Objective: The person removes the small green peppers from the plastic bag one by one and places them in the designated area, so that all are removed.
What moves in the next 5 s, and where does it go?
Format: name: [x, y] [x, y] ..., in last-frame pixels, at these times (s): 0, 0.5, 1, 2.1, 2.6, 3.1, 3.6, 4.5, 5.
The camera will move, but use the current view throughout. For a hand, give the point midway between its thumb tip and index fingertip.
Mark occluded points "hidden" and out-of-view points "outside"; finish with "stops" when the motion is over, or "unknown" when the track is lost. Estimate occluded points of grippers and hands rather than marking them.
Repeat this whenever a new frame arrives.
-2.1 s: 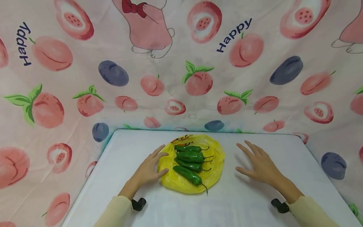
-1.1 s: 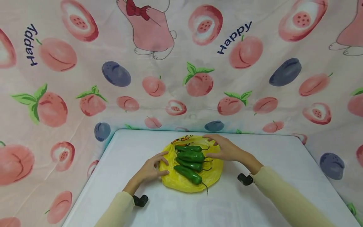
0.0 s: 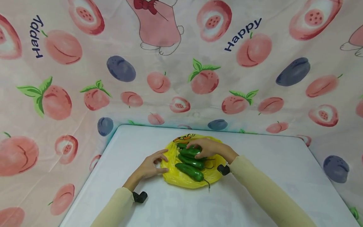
plump green pepper: [192, 153] [192, 153] [192, 152] [203, 144] [219, 139] [234, 138] [241, 139] [245, 143] [242, 145]
right hand: [191, 153] [192, 154] [194, 152] [202, 144] [218, 139] [232, 137] [239, 138] [244, 141] [241, 143]

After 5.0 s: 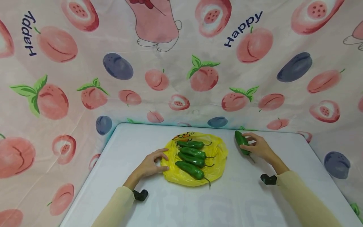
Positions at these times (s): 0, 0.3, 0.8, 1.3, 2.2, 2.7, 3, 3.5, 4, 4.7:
right hand: [241, 141] [238, 141] [237, 141] [237, 141] [237, 141] [240, 142] [240, 142] [237, 139] [229, 136] [211, 137]

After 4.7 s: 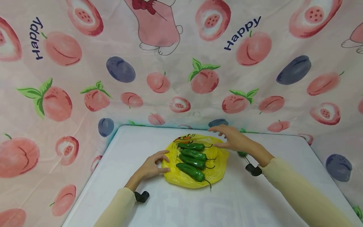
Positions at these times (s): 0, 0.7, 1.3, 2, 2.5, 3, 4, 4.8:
slender green pepper: [193, 146] [193, 146] [193, 146] [189, 146] [189, 146] [190, 147] [193, 146] [207, 142]
right hand: [212, 138] [195, 143] [192, 144] [190, 147] [190, 147] [191, 147] [193, 147] [206, 143]

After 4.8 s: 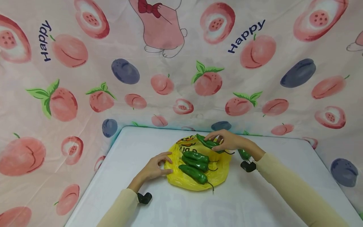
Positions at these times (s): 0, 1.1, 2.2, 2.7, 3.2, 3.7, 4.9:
slender green pepper: [210, 144] [249, 144] [260, 149] [257, 150] stops
right hand: [209, 145] [247, 144] [258, 147] [254, 147] [252, 147] [252, 147] [255, 146]

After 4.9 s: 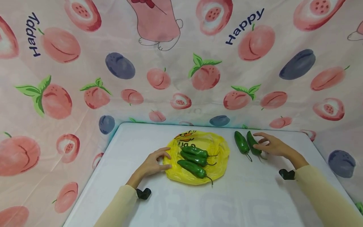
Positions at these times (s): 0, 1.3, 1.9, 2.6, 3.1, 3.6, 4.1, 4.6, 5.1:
right hand: [254, 141] [250, 133] [238, 130] [225, 129] [213, 131] [201, 135] [192, 144] [191, 150] [193, 151]

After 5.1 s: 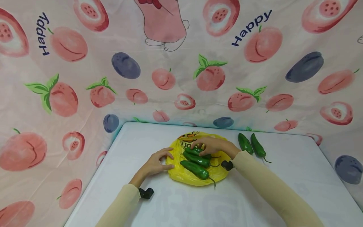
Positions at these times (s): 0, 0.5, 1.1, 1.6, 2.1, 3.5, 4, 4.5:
glossy green pepper: [196, 152] [197, 152] [197, 151] [197, 149] [198, 147] [226, 139] [241, 136] [253, 136]
right hand: [196, 152] [196, 152] [196, 152] [197, 150] [197, 147] [225, 138] [240, 134] [252, 134]

